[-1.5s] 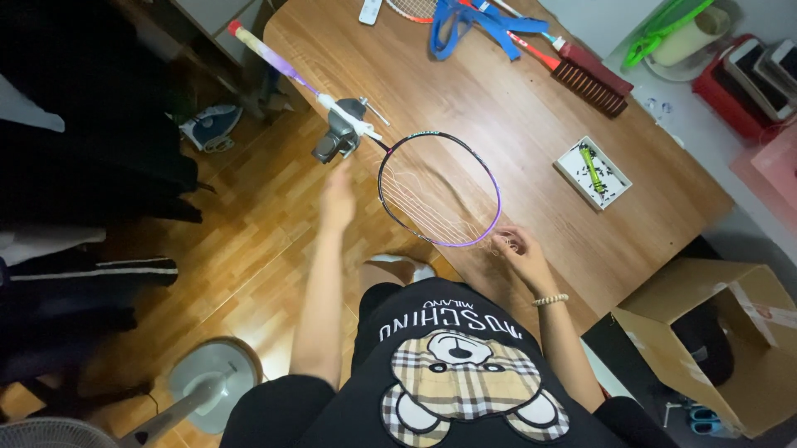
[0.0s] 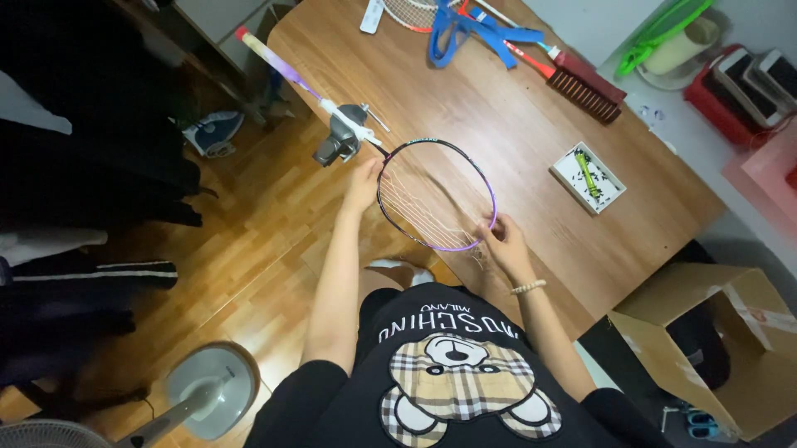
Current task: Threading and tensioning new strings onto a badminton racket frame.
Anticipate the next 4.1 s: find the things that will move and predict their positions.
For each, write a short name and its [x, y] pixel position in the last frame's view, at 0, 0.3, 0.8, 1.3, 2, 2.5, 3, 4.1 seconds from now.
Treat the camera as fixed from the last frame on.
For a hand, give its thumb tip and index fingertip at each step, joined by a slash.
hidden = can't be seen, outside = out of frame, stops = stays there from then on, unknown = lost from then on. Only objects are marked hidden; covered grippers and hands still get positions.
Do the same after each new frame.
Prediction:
thin white racket string: [451, 234] [417, 202] [300, 236] [334, 207] [293, 179] [344, 206] [367, 169] [379, 165]
left hand: [375, 172]/[380, 154] [354, 173]/[357, 173] [216, 286]/[223, 282] [297, 230]/[308, 241] [230, 190]/[231, 194] [330, 185]/[339, 183] [362, 138]/[363, 140] [381, 137]/[383, 135]
right hand: [482, 225]/[485, 215] [488, 212]/[490, 197] [368, 214]/[372, 200] [323, 246]/[320, 250] [378, 148]/[369, 150] [370, 169]/[364, 179] stops

